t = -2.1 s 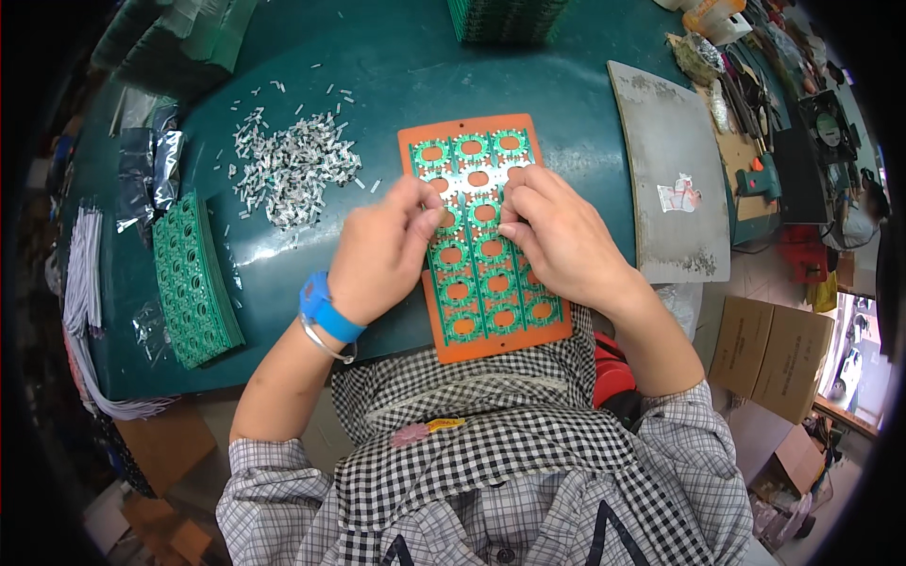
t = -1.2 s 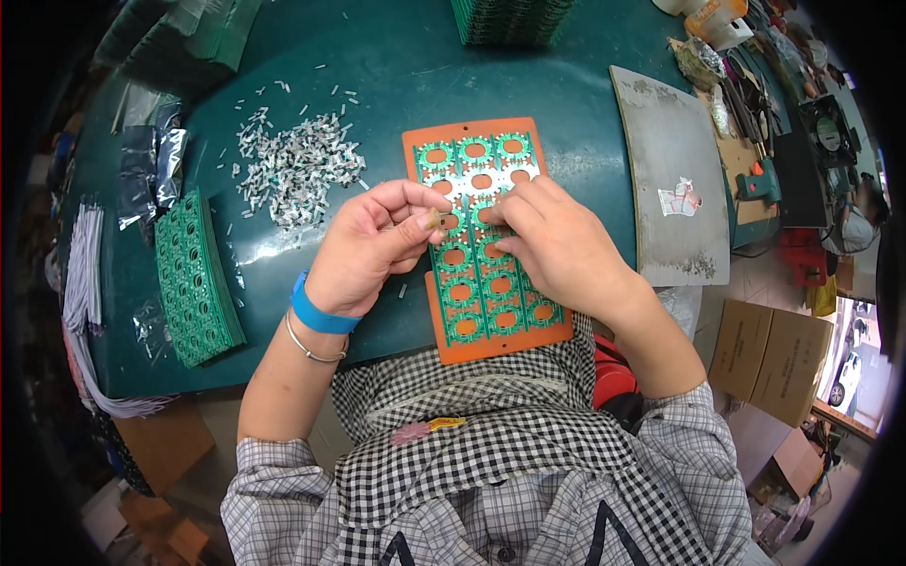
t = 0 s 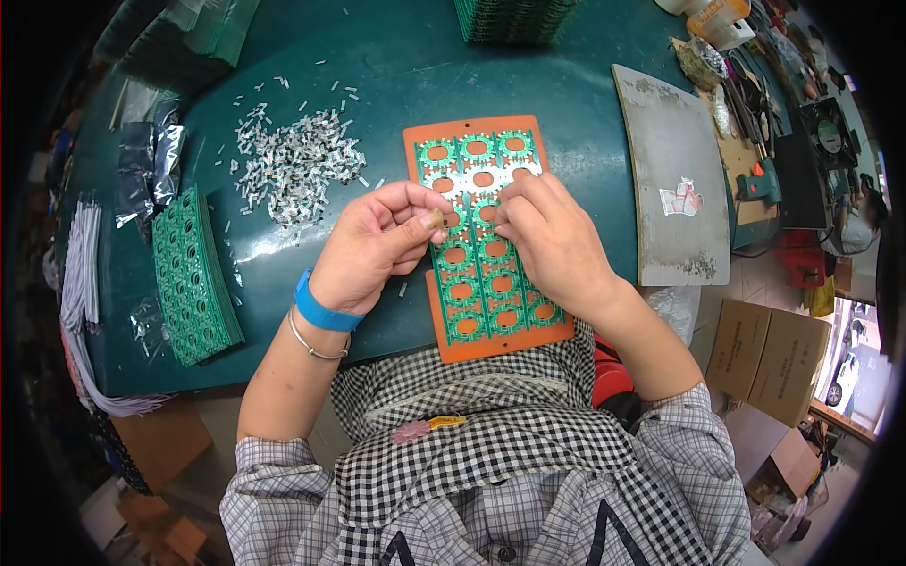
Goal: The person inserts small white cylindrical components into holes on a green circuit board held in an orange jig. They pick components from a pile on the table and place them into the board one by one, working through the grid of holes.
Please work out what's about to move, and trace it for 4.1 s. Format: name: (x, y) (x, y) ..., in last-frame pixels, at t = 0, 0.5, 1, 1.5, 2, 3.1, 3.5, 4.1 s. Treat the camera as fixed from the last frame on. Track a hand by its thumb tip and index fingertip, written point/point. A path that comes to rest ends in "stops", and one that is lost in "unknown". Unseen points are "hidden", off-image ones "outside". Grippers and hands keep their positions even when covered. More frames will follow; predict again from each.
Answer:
handful of small white components: hidden hidden hidden (355, 183) (375, 216) (411, 217) (402, 224) hidden
left hand: (431, 216)/(445, 207) (441, 221)/(443, 212) (390, 187)/(393, 162) (341, 168)/(367, 145) (379, 181)/(401, 168) (401, 188)/(423, 189) (404, 192)/(432, 174) (407, 193)/(438, 170)
right hand: (501, 227)/(512, 219) (503, 248)/(503, 228) (503, 208)/(508, 204) (506, 195)/(515, 189) (506, 199)/(511, 188) (498, 192)/(505, 187) (505, 202)/(498, 188) (423, 228)/(437, 215)

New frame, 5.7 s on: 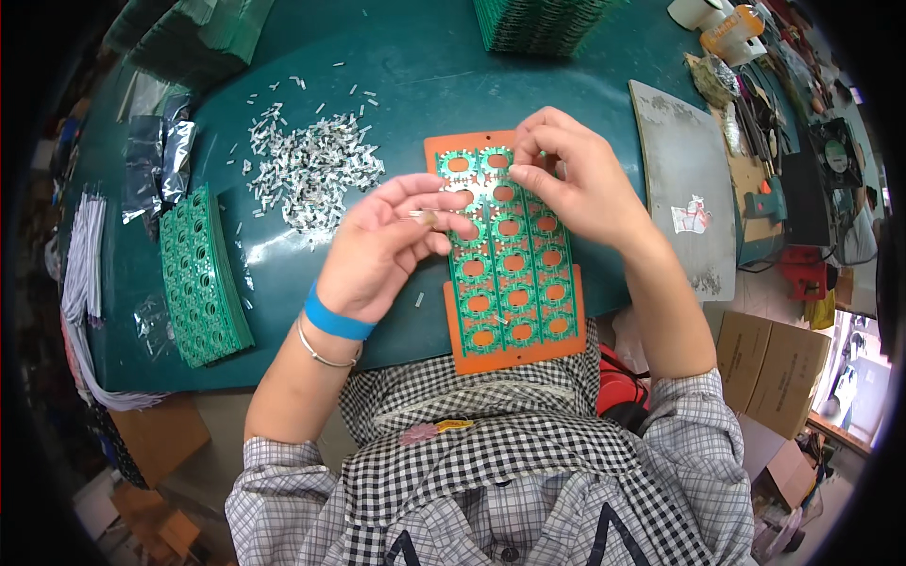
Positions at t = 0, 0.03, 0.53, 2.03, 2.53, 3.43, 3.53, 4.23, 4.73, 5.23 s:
handful of small white components: hidden hidden (407, 223) hidden hidden hidden hidden hidden hidden (436, 216)
left hand: (437, 209)/(454, 194) (425, 205)/(444, 187) (401, 186)/(422, 175) (443, 220)/(460, 199) (434, 208)/(452, 210) (455, 233)/(473, 221) (457, 234)/(475, 223) (501, 333)/(500, 322) (512, 306)/(506, 301) (471, 212)/(480, 200)
right hand: (513, 175)/(520, 169) (518, 170)/(528, 167) (515, 173)/(525, 168) (516, 144)/(520, 141) (510, 142)/(514, 137) (503, 161)/(503, 147) (488, 205)/(490, 186) (550, 149)/(554, 146) (541, 140)/(546, 136) (543, 150)/(546, 141)

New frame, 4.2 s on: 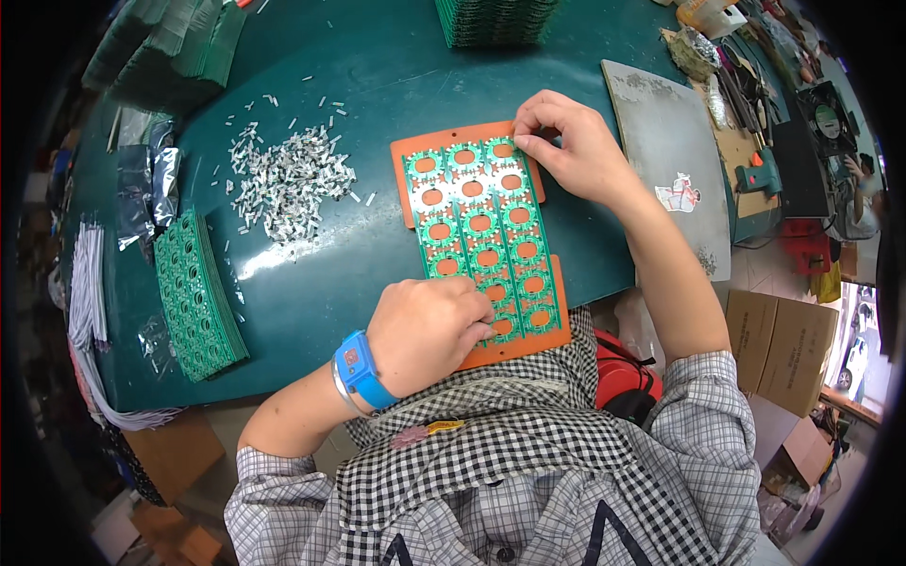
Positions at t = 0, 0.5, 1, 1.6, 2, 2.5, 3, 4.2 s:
handful of small white components: hidden hidden (404, 218) (372, 197) (380, 205) (391, 216) (402, 226) (403, 222)
left hand: (483, 328)/(481, 317) (487, 300)/(481, 296) (438, 210)/(448, 198) (389, 186)/(395, 155) (392, 186)/(412, 163) (415, 204)/(428, 172) (444, 211)/(446, 162) (374, 183)/(411, 164)
right hand: (521, 140)/(526, 136) (512, 131)/(517, 127) (514, 141)/(516, 132) (530, 154)/(532, 150) (523, 161)/(527, 156) (521, 161)/(524, 155) (515, 183)/(511, 165) (528, 196)/(535, 189)

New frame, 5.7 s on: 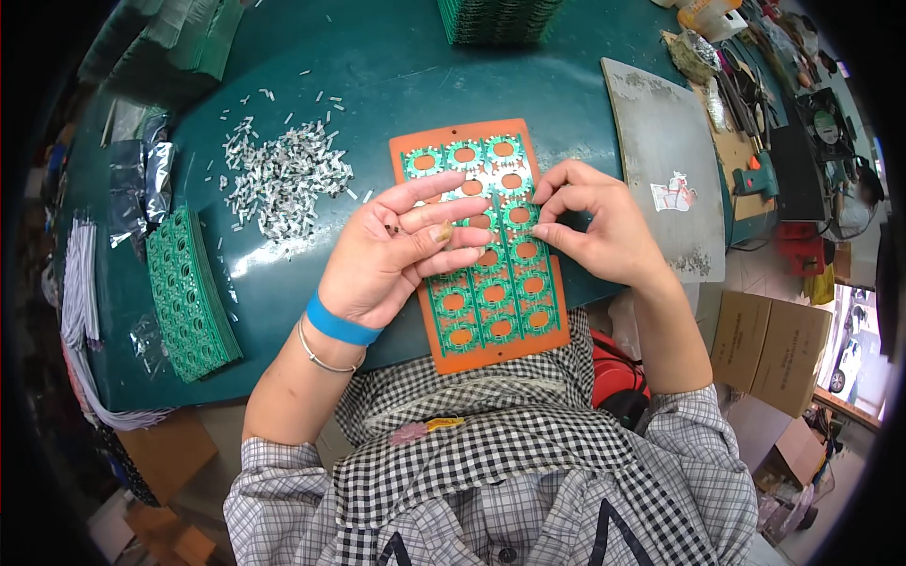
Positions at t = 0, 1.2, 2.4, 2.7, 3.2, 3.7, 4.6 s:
left hand: (448, 230)/(458, 176) (456, 229)/(462, 175) (445, 228)/(477, 216) (455, 236)/(469, 246) (440, 281)/(434, 271) (438, 278)/(434, 272) (422, 266)/(422, 261)
right hand: (541, 229)/(549, 221) (484, 243)/(481, 221) (472, 221)/(477, 217) (478, 240)/(482, 226) (551, 257)/(560, 253) (544, 265)/(554, 260) (538, 272)/(541, 258)

